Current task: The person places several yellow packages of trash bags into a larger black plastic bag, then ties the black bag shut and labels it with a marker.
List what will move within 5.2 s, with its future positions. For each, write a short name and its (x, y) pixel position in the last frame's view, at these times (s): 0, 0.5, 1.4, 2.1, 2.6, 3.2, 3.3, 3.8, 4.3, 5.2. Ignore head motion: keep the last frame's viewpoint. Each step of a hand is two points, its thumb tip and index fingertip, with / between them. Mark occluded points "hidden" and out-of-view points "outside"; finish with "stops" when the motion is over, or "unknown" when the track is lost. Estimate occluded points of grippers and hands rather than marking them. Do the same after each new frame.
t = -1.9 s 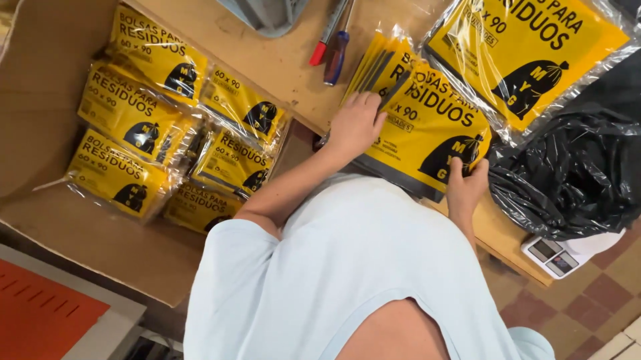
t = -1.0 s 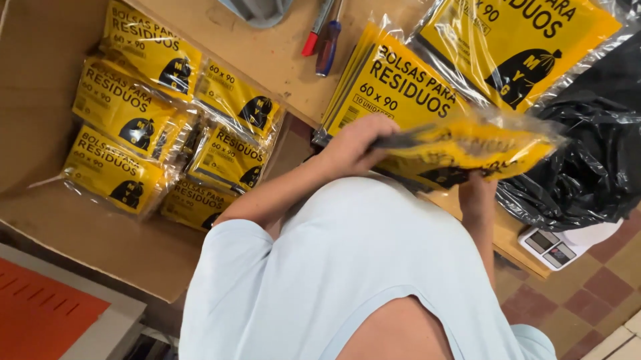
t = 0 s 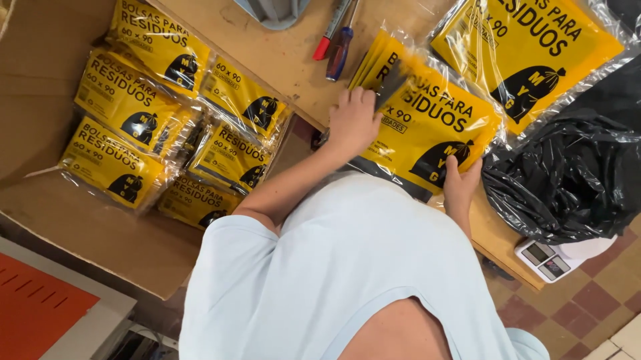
yellow trash bag package: (433, 130) (431, 129) (433, 127) (430, 118) (416, 127) (416, 127) (416, 127) (416, 127) hidden hidden
yellow trash bag package: (526, 52) (526, 52) (526, 52) (526, 52) (536, 48) (532, 46) (535, 47) (526, 115) (429, 130) (415, 123)
yellow trash bag package: hidden hidden hidden hidden hidden hidden hidden hidden (519, 64) (534, 42)
left hand: (379, 115)/(370, 100) (381, 118)/(363, 95) (384, 117)/(365, 90) (389, 101)/(390, 49) (474, 5)/(485, 1) (489, 18)/outside (494, 17)/(486, 1) (470, 94)/(475, 79) (416, 74)/(421, 47) (492, 10)/outside
right hand: (449, 158)/(467, 149) (438, 160)/(468, 147) (436, 158)/(464, 144) (452, 155)/(476, 148) (512, 95)/(538, 91) (505, 96)/(523, 94) (505, 96)/(522, 94) (569, 157)/(566, 175) (490, 147)/(491, 151) (493, 106)/(501, 99)

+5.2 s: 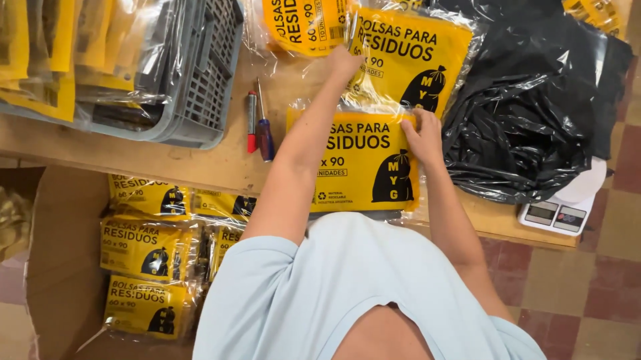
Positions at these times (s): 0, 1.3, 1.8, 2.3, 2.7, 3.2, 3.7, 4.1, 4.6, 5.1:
stack of yellow trash bag packages: (356, 163) (359, 163) (350, 164) (361, 168) (361, 168) (356, 172) (357, 182) (371, 187) (510, 146) (485, 145)
yellow trash bag package: (406, 62) (361, 161) (351, 162) (362, 166) (362, 166) hidden hidden hidden hidden hidden
large black plastic bag: (516, 140) (516, 140) (516, 140) (513, 164) (501, 147) (507, 145) (507, 145) (507, 145) (507, 145) (399, 148)
left hand: (363, 57)/(346, 52) (315, 161)/(286, 151) (328, 161)/(296, 152) (402, 156)/(408, 138) (425, 130)/(426, 123) (304, 169)/(274, 162) (340, 179)/(309, 177) (355, 189)/(320, 177) (506, 126)/(458, 109) (403, 203)/(397, 191)
right hand: (405, 120)/(412, 111) (413, 156)/(422, 161) (402, 160)/(399, 178) (487, 157)/(498, 152) (465, 164)/(471, 157) (401, 160)/(409, 164) (376, 185)/(384, 166) (398, 210)/(404, 181) (516, 160)/(521, 149) (510, 153)/(510, 146)

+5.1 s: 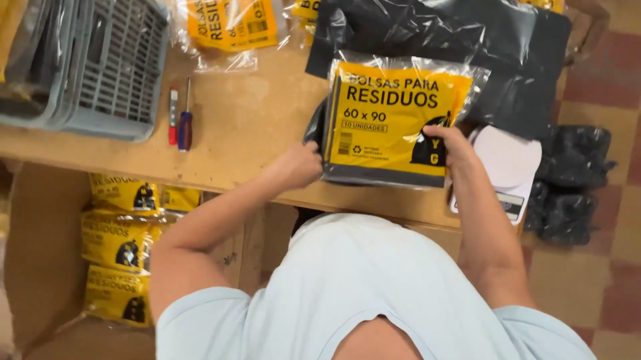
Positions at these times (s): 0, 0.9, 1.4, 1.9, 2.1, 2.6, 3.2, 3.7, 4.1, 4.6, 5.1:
stack of yellow trash bag packages: (396, 122) (365, 155) (362, 147) (362, 146) (356, 150) (397, 204) hidden hidden hidden (374, 120) (330, 141)
large black plastic bag: (319, 130) (307, 109) (286, 143) (294, 154) (293, 171) (354, 141) (352, 142) (348, 145) (343, 143) (303, 131) (285, 134)
left hand: (318, 184)/(314, 172) (296, 97)/(294, 101) (281, 190)/(286, 182) (319, 238)/(308, 232) (305, 137)/(276, 117) (477, 139)/(487, 128) (309, 200)/(302, 204) (280, 171)/(264, 167) (299, 190)/(296, 185) (329, 229)/(330, 215) (325, 231)/(324, 223)
right hand: (414, 129)/(426, 123) (394, 164)/(397, 152) (379, 148)/(386, 146) (381, 148)/(389, 147) (379, 162)/(385, 151) (386, 164)/(391, 154) (380, 158)/(385, 149) (393, 153)/(398, 143) (363, 151)/(370, 143) (323, 133)/(333, 127) (305, 155)/(318, 147)

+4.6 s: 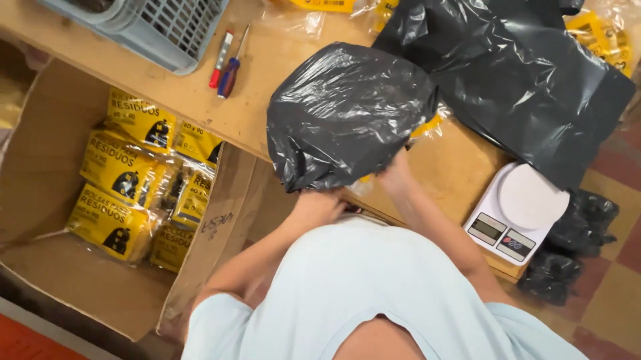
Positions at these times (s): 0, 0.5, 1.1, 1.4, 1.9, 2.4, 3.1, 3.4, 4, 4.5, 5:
stack of yellow trash bag packages: (423, 126) (373, 133) (334, 121) (354, 120) (423, 115) (440, 100) (448, 108) stops
large black plastic bag: (349, 115) (327, 114) (328, 105) (347, 107) (416, 110) (449, 113) (439, 112) stops
bundle of yellow trash bag packages: (122, 170) (122, 170) (122, 170) (122, 170) (122, 170) (122, 170) (122, 170) (122, 170) (122, 170) (118, 168) (87, 186)
left hand: (348, 217)/(351, 205) (339, 219)/(341, 211) (366, 187)/(361, 187) (402, 175)/(398, 172) (386, 153)/(375, 120) (335, 68)/(338, 67) (288, 199)/(292, 200) (206, 207)/(209, 205) (131, 195)/(163, 204) (129, 196)/(150, 191) (58, 202)/(94, 205)
right hand: (371, 122)/(380, 120) (350, 138)/(360, 135) (419, 44)/(421, 69) (427, 30)/(447, 57) (421, 188)/(416, 132) (546, 171)/(562, 167) (338, 166)/(364, 157) (233, 169)/(225, 154) (204, 155)/(195, 129) (210, 153)/(206, 122) (174, 169)/(181, 164)

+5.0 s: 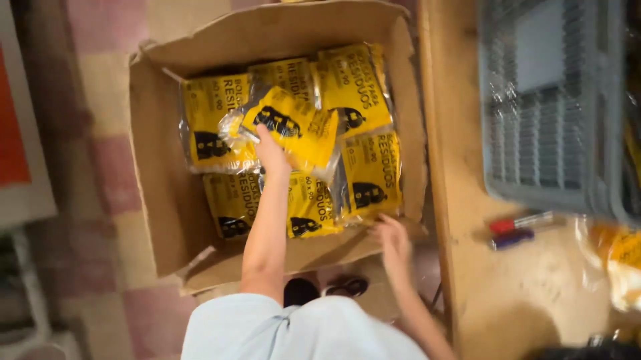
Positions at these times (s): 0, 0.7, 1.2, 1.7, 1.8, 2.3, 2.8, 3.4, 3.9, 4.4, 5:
bundle of yellow trash bag packages: (288, 128) (435, 254) (513, 340) (525, 321) (526, 310) (576, 291) (601, 296) (584, 288) stops
left hand: (262, 123)/(268, 141) (339, 308)/(339, 296) outside/(436, 333) (510, 359)/(472, 339) (504, 328)/(464, 317) (549, 324)/(515, 326) (611, 255)/(592, 231) outside outside outside (616, 299)/(637, 285)
right hand: (381, 227)/(381, 219) outside/(504, 342) outside (557, 335)/(562, 316) (569, 324)/(573, 307) (632, 275)/(627, 264) (579, 302)/(618, 298) outside outside outside outside

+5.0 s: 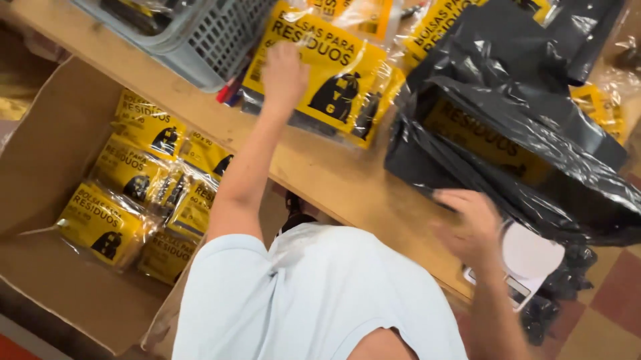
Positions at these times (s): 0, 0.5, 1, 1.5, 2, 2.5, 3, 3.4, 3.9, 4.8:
yellow trash bag package: (312, 72) (325, 76) (336, 87) (339, 126) (330, 182) (368, 202) (358, 191) (349, 200) stops
yellow trash bag package: hidden hidden hidden (311, 86) (311, 86) (311, 86) (311, 86) (312, 75) (321, 78) (355, 191)
left hand: (304, 69)/(296, 49) (285, 59)/(266, 49) (299, 60)/(282, 47) (302, 133)/(298, 111) (272, 156)/(265, 149) (332, 183)/(325, 160) (308, 168)/(309, 150) (278, 67)/(256, 49) (286, 59)/(281, 50) (317, 166)/(311, 158)
right hand: (435, 215)/(441, 196) (346, 120)/(368, 108) (348, 128)/(380, 111) (324, 122)/(358, 139) (374, 200)/(378, 207) (409, 221)/(417, 221) (303, 193)/(314, 163) (326, 127)/(341, 106) (334, 119)/(352, 99) (371, 214)/(389, 209)

